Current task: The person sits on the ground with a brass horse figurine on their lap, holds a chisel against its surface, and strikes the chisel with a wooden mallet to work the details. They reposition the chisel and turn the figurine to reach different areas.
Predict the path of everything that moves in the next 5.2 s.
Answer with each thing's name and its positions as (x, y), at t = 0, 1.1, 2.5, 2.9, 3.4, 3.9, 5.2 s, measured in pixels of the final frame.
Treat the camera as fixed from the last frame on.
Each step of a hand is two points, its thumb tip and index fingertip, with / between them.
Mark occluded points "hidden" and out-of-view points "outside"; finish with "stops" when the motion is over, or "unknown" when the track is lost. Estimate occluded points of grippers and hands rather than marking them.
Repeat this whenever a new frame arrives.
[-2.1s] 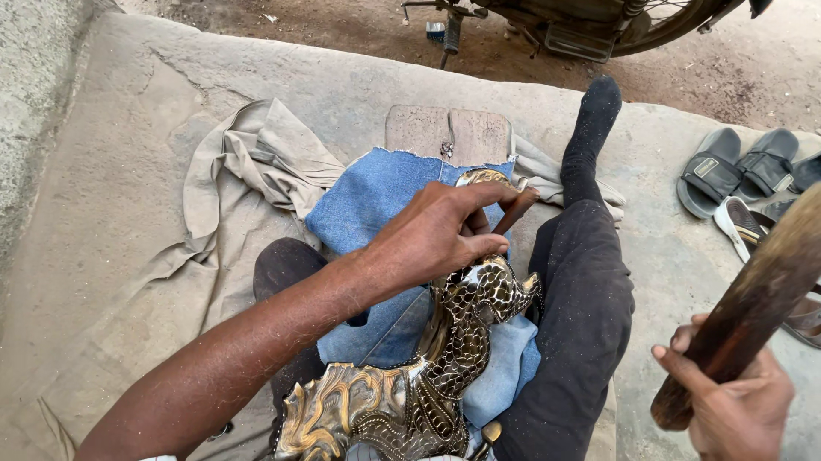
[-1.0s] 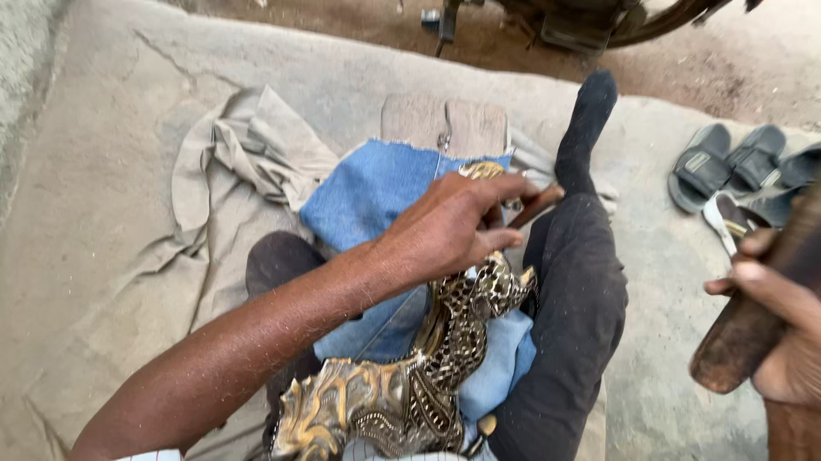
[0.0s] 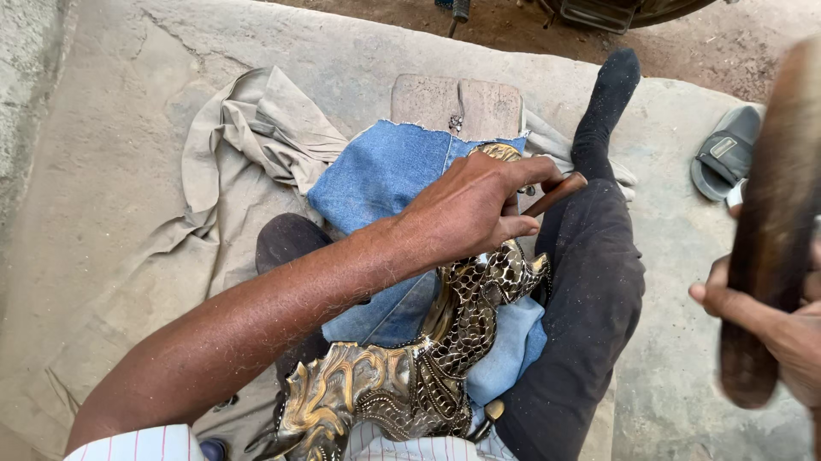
brass horse figurine: (468, 327) (468, 327) (485, 265) (493, 241) (503, 247) (490, 251) (490, 251)
small chisel: (552, 197) (325, 396) (288, 261) (354, 281) (376, 277) (450, 290) (484, 293)
wooden mallet stick: (774, 224) hidden hidden hidden hidden hidden (615, 298)
left hand: (537, 231)/(558, 176) (347, 432)/(338, 380) (318, 264)/(309, 260) (374, 291)/(361, 281) (397, 295)/(390, 282) (453, 319)/(455, 275) (476, 325)/(485, 272)
right hand: (697, 294)/(741, 240) (548, 371)/(557, 359) (595, 298)/(607, 290) (596, 279)/(606, 272) (619, 325)/(624, 322) (541, 355)/(537, 359) (660, 372)/(691, 347)

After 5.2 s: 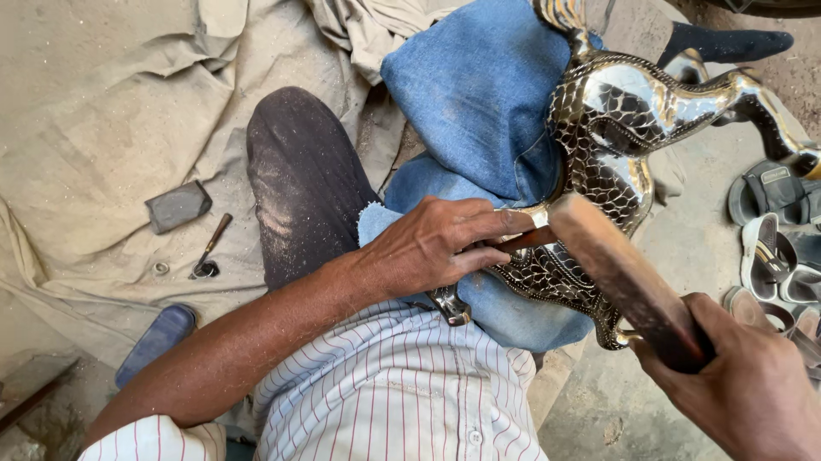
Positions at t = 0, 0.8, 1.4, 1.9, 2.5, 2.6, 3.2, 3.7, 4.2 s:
small chisel: (526, 239) (529, 237) (528, 241) hidden hidden hidden (510, 273) (564, 246) (568, 248)
wooden mallet stick: (629, 282) (756, 338) (628, 285) (703, 396) (650, 389) (647, 390) (663, 392) (756, 344) (733, 260)
left hand: (503, 268)/(538, 218) (507, 267)/(541, 214) (507, 268)/(544, 223) (511, 374)/(532, 373) outside unknown
right hand: (644, 358)/(681, 345) (689, 310)/(718, 306) (639, 374)/(684, 358) (614, 357)/(655, 353) (596, 349)/(600, 352) (590, 345)/(598, 347) (567, 344)/(576, 351) (638, 387)/(671, 363) (737, 326)/(766, 309)

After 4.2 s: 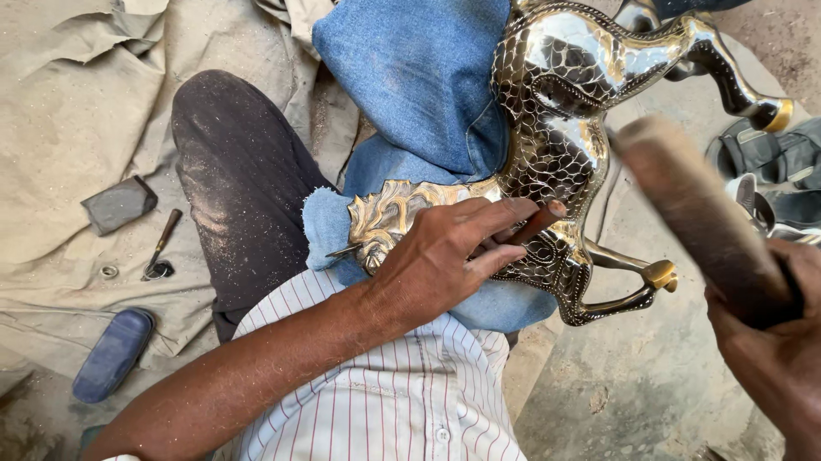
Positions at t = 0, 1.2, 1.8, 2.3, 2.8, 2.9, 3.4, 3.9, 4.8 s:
wooden mallet stick: (706, 224) (652, 235) (659, 244) (711, 200) (737, 193) (657, 230) (692, 229) (796, 271) (652, 242)
left hand: (524, 261)/(537, 204) (510, 264)/(520, 209) (513, 264)/(522, 210) (514, 263)/(524, 210) (512, 262)/(524, 209) (513, 263)/(523, 211) (512, 262)/(525, 210) (514, 261)/(527, 208) (512, 262)/(520, 208)
right hand: (711, 290)/(739, 271) (708, 288)/(706, 252) (705, 286)/(708, 254) (702, 281)/(711, 251) (702, 286)/(702, 261) (703, 280)/(705, 272) (717, 287)/(739, 299) (731, 273)/(753, 284) (711, 281)/(722, 286)

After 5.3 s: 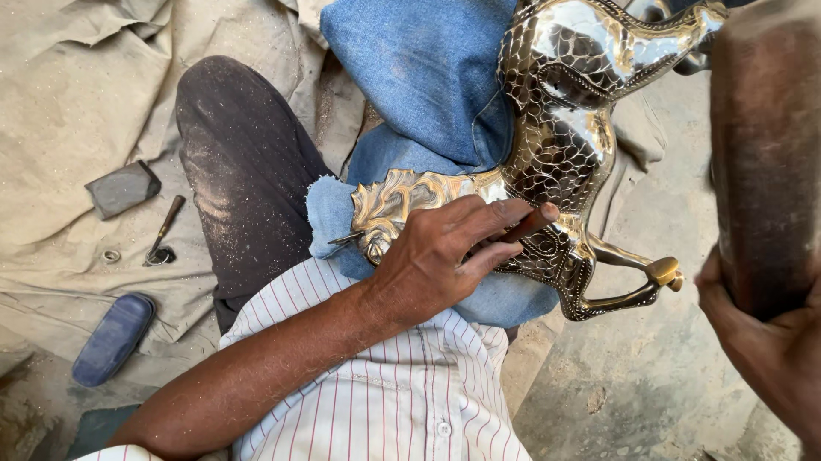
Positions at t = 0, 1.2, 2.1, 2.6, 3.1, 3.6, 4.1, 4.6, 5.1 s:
small chisel: (529, 224) (527, 232) (530, 231) (534, 239) (529, 212) (541, 228) (541, 227) (543, 231) (521, 224)
wooden mallet stick: (767, 160) (795, 194) (811, 239) (791, 266) (752, 358) (690, 259) (690, 263) (698, 274) (780, 387)
left hand: (514, 256)/(523, 207) (513, 261)/(524, 210) (512, 260)/(530, 213) (514, 264)/(541, 229) (523, 248)/(544, 195) (523, 260)/(539, 206) (524, 260)/(541, 206) (526, 257)/(545, 206) (510, 253)/(527, 205)
right hand: (705, 278)/(720, 262) (711, 290)/(747, 253) (720, 308)/(756, 297) (711, 317)/(744, 305) (770, 314)/(798, 327) (717, 335)/(749, 267) (734, 319)/(754, 333) (726, 326)/(746, 290) (724, 320)/(752, 275)

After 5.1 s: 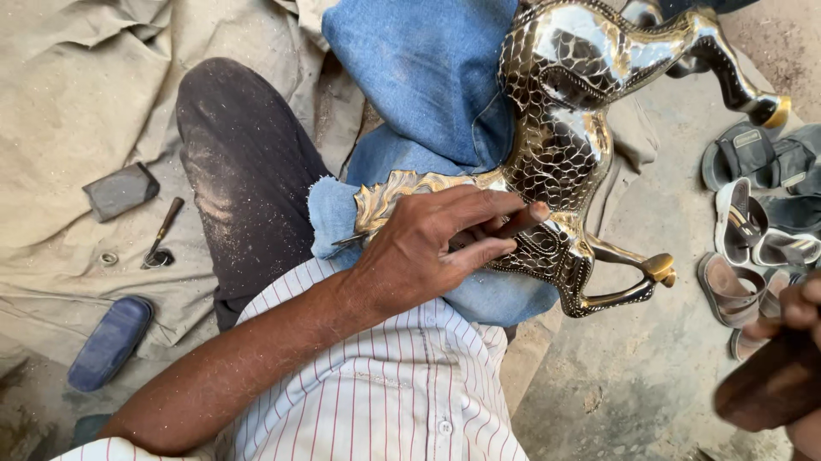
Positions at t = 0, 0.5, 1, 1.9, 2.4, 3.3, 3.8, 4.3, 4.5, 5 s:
small chisel: (520, 223) (520, 221) (523, 225) (527, 226) (533, 228) (538, 241) (489, 191) (502, 209) (496, 205) (505, 215)
wooden mallet stick: (772, 382) (709, 254) (667, 257) (791, 249) (804, 309) (791, 311) (665, 395) (753, 313) (713, 249) (628, 229)
left hand: (509, 252)/(525, 204) (508, 255)/(519, 205) (512, 254)/(525, 202) (514, 252)/(529, 205) (509, 254)/(531, 212) (512, 258)/(543, 228) (487, 223)/(503, 174) (500, 241)/(510, 184) (495, 237)/(502, 179) (500, 247)/(505, 195)
right hand: (717, 317)/(744, 272) (718, 320)/(733, 262) (744, 316)/(749, 287) (730, 298)/(752, 304) (721, 312)/(727, 315) (694, 331)/(722, 320) (547, 318)/(594, 323) (659, 326)/(699, 302) (696, 314)/(726, 288) (712, 284)/(711, 253)

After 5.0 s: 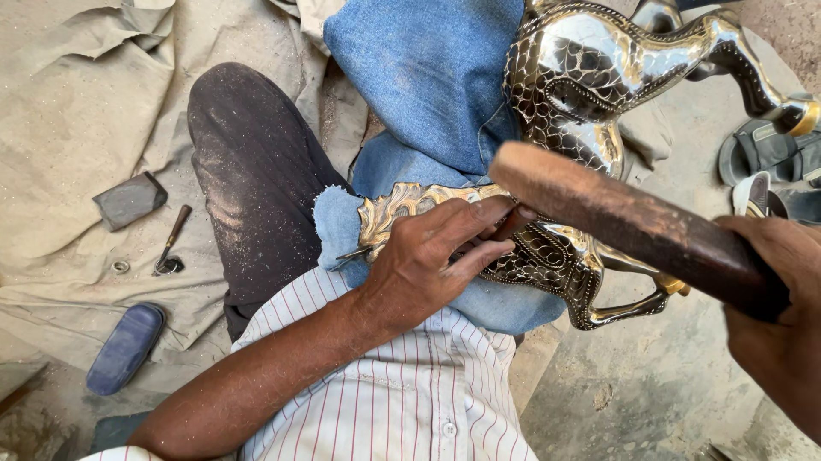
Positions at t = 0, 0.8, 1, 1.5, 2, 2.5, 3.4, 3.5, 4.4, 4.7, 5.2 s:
small chisel: (512, 223) (518, 220) (518, 221) (521, 220) (520, 226) (520, 225) (520, 226) (526, 227) (521, 237) (519, 229) (518, 227)
wooden mallet stick: (639, 230) (758, 203) (662, 245) (774, 232) (644, 241) (637, 233) (665, 246) (745, 229) (662, 266) (661, 251) outside
left hand: (506, 254)/(511, 203) (505, 253)/(516, 201) (508, 252)/(518, 200) (511, 251)/(519, 198) (512, 255)/(526, 206) (509, 249)/(522, 201) (510, 248)/(523, 205) (508, 251)/(525, 206) (508, 254)/(528, 218) (509, 249)/(522, 206) (508, 249)/(517, 208)
right hand: (727, 287)/(726, 256) (730, 274)/(758, 256) (730, 291)/(760, 281) (726, 297)/(748, 281) (719, 294)/(727, 263) (710, 296)/(727, 273) (744, 316)/(768, 297) (738, 310)/(764, 295) (745, 324)/(755, 292) (739, 313)/(761, 290) (739, 309)/(759, 301)

